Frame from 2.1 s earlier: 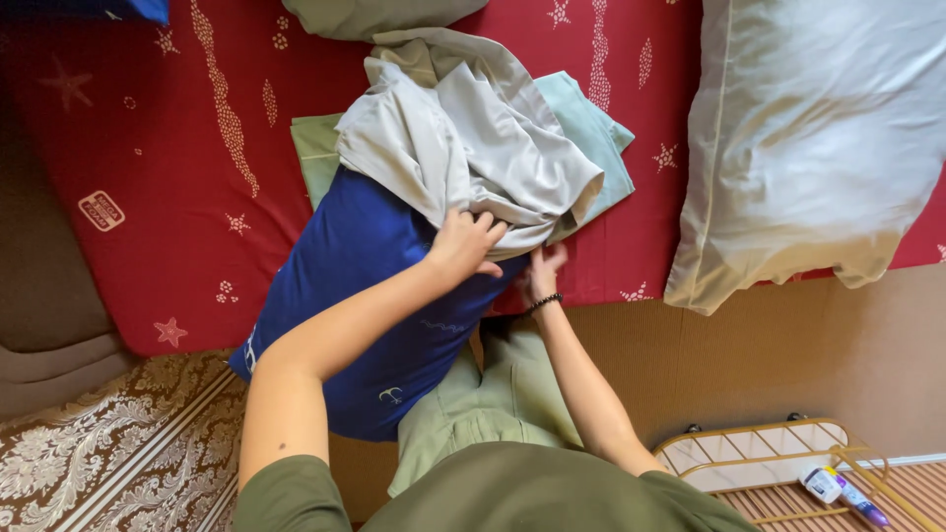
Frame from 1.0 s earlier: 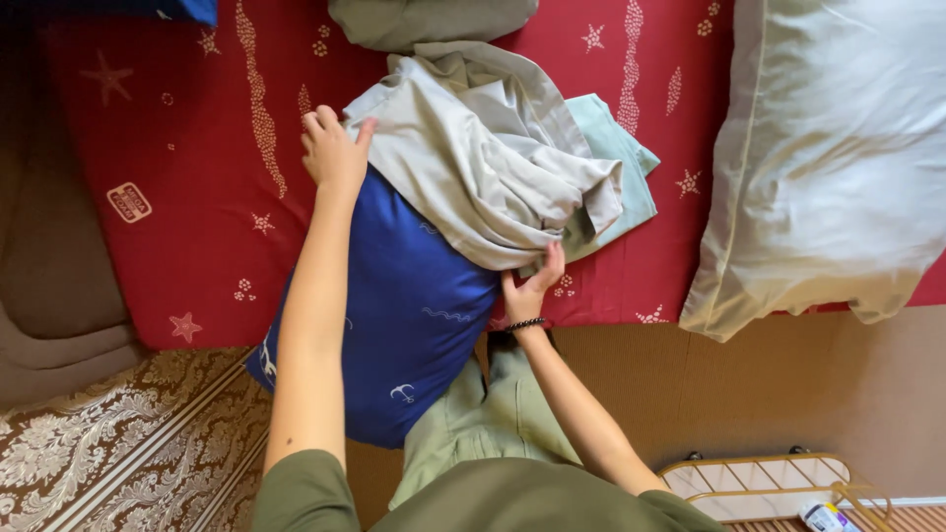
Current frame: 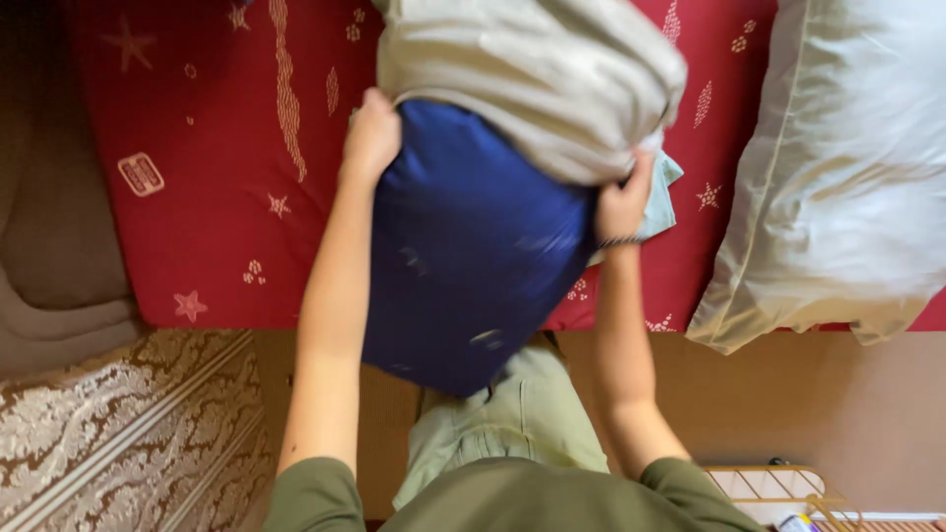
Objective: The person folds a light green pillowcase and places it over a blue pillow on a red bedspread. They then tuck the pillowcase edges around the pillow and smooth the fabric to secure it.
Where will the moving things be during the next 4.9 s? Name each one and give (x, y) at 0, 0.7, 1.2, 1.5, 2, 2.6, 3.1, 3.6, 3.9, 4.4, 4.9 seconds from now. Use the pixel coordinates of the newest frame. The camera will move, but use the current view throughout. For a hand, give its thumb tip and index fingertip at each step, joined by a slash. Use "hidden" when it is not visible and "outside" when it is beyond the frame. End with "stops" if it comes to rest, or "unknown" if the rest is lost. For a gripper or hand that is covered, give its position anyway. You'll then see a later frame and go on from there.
blue pillow with white prints: (473, 214) (505, 246) (496, 247) (511, 250) (500, 284) (505, 283) (511, 290) (511, 270) (508, 255) (511, 275) (492, 274)
pale gray-green pillowcase: (532, 81) (527, 91) (516, 93) (522, 97) (542, 116) (541, 130) (558, 132) (516, 107) (525, 95) (514, 118) (514, 112)
left hand: (379, 106)/(381, 104) (427, 99)/(426, 96) (408, 158)/(396, 127) (407, 151)/(409, 124) (437, 178)/(443, 164) (463, 200)/(456, 178) (463, 181)/(459, 161) (430, 207)/(429, 186) (440, 129)/(439, 126) (443, 216)/(440, 210) (569, 171)/(560, 172)
right hand: (610, 173)/(632, 141) (553, 167)/(585, 129) (535, 180)/(540, 158) (424, 206)/(413, 168) (492, 211)/(475, 197) (516, 208)/(498, 195) (523, 228)/(506, 217) (490, 221)/(487, 191) (468, 267)/(469, 219) (511, 230)/(508, 220) (566, 208)/(578, 187)

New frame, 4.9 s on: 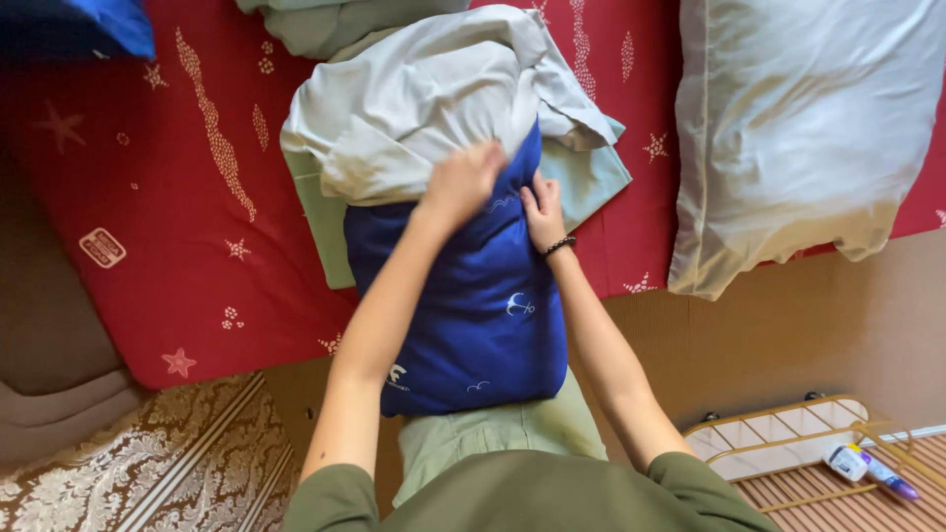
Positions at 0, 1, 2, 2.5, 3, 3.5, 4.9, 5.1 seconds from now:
blue pillow with white prints: (466, 273) (517, 276) (518, 230) (530, 211) (527, 196) (511, 219) (554, 244) (594, 256)
pale gray-green pillowcase: (429, 111) (460, 101) (455, 65) (430, 91) (360, 92) (353, 138) (383, 174) (407, 174)
left hand: (500, 155)/(493, 158) (423, 204)/(419, 190) (383, 209)/(352, 189) (378, 199)/(357, 186) (378, 202)/(362, 185) (428, 260)/(426, 248) (466, 134)/(461, 124) (534, 187)/(530, 180)
right hand: (522, 191)/(530, 167) (448, 250)/(430, 225) (465, 156)/(476, 155) (474, 98)/(504, 81) (367, 197)/(358, 196) (397, 173)/(363, 138) (530, 183)/(531, 163) (522, 205)/(518, 198)

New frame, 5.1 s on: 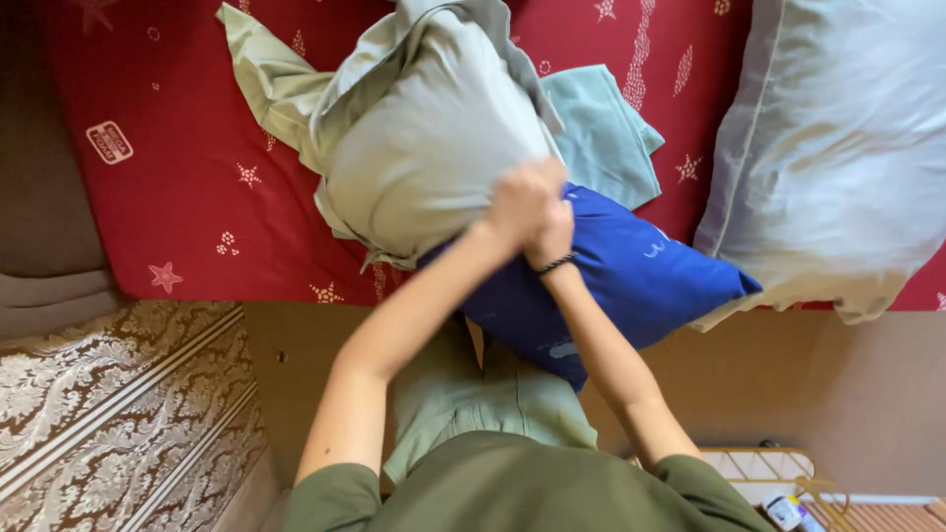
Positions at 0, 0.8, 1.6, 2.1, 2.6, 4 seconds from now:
blue pillow with white prints: (591, 266) (552, 268) (544, 284) (546, 286) (540, 263) (437, 216)
pale gray-green pillowcase: (429, 140) (407, 151) (416, 172) (405, 182) (408, 144) (387, 51)
left hand: (552, 185)/(550, 177) (478, 156)/(481, 149) (423, 170)/(417, 161) (471, 148)/(465, 129) (466, 201)/(441, 175) (393, 136)/(404, 111)
right hand: (531, 201)/(528, 194) (546, 187)/(535, 178) (528, 177)/(520, 168) (525, 192)/(526, 192) (532, 214)/(501, 168) (478, 136)/(469, 106)

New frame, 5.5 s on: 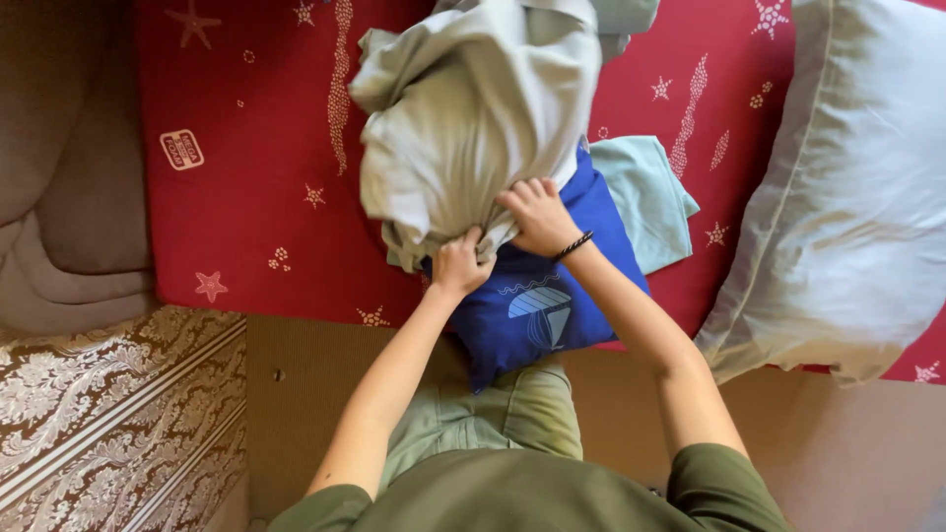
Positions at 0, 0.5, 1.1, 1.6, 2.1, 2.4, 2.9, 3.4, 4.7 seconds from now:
blue pillow with white prints: (540, 281) (536, 273) (536, 265) (548, 253) (545, 257) (514, 345) (540, 276) (521, 248) (621, 376)
pale gray-green pillowcase: (476, 126) (480, 116) (471, 117) (455, 121) (437, 142) (427, 163) (530, 49) (614, 66) (629, 167)
left hand: (484, 245)/(480, 231) (461, 241)/(466, 218) (408, 207)/(382, 205) (433, 256)/(431, 234) (434, 251)/(432, 240) (409, 292)/(395, 276) (547, 170)/(531, 129) (494, 134)/(501, 107) (595, 264)/(607, 251)
right hand: (519, 215)/(505, 193) (524, 226)/(510, 209) (484, 237)/(477, 225) (484, 211)/(469, 202) (480, 234)/(465, 212) (510, 255)/(501, 235) (610, 113)/(621, 111) (616, 149)/(622, 119) (675, 331)/(718, 288)

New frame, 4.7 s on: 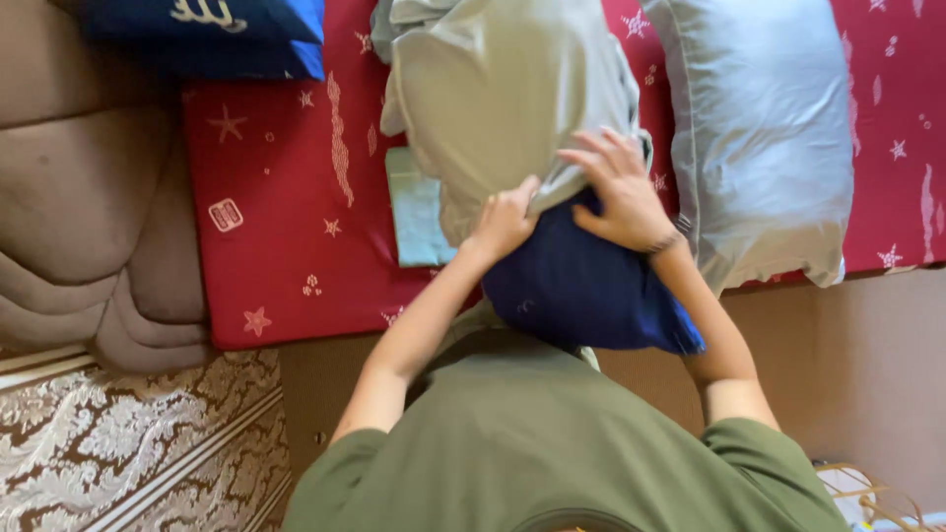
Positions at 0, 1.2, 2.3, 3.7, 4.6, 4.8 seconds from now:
blue pillow with white prints: (576, 266) (578, 279) (535, 256) (570, 268) (603, 286) (574, 280)
pale gray-green pillowcase: (510, 111) (544, 130) (516, 131) (522, 129) (482, 139) (442, 141)
left hand: (533, 202)/(538, 189) (540, 225)/(543, 223) (487, 209)/(495, 192) (498, 144)/(498, 133) (586, 254)/(583, 251) (526, 219)/(520, 222)
right hand: (581, 198)/(583, 149) (582, 199)/(572, 163) (591, 206)/(583, 186) (484, 279)/(476, 251) (548, 224)/(544, 201) (556, 225)/(552, 202)

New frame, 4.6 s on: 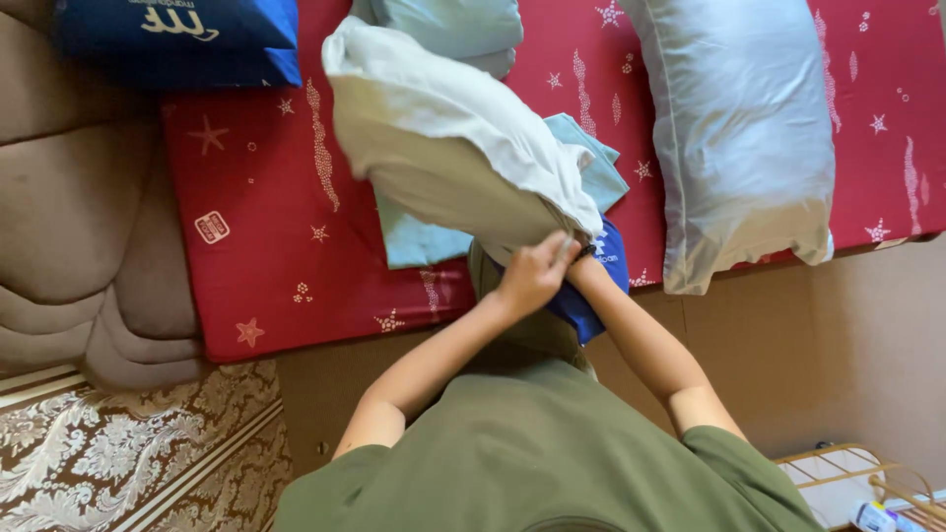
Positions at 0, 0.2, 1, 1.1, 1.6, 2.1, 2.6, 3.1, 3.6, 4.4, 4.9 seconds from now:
blue pillow with white prints: (588, 281) (559, 276) (568, 295) (573, 294) (551, 304) (561, 317) (574, 317) (632, 224) (583, 201) (526, 213) (541, 228)
pale gray-green pillowcase: (458, 140) (418, 144) (434, 167) (425, 165) (434, 167) (443, 181) (437, 204) (476, 169) (447, 178) (403, 179) (412, 187)
left hand: (569, 250)/(565, 247) (507, 218)/(502, 221) (520, 233)/(520, 226) (535, 252)/(532, 243) (430, 195)/(417, 172) (421, 182)/(418, 172) (468, 232)/(483, 224) (460, 268)/(457, 265) (421, 215)/(406, 211) (421, 218)/(416, 216) (415, 268)/(407, 261)
right hand: (531, 221)/(526, 199) (539, 222)/(534, 200) (530, 226)/(508, 202) (525, 234)/(503, 200) (526, 250)/(515, 245) (543, 262)/(533, 256) (549, 263)/(534, 236) (530, 294)/(535, 284) (455, 231)/(435, 210) (420, 192)/(405, 194) (421, 182)/(408, 184)

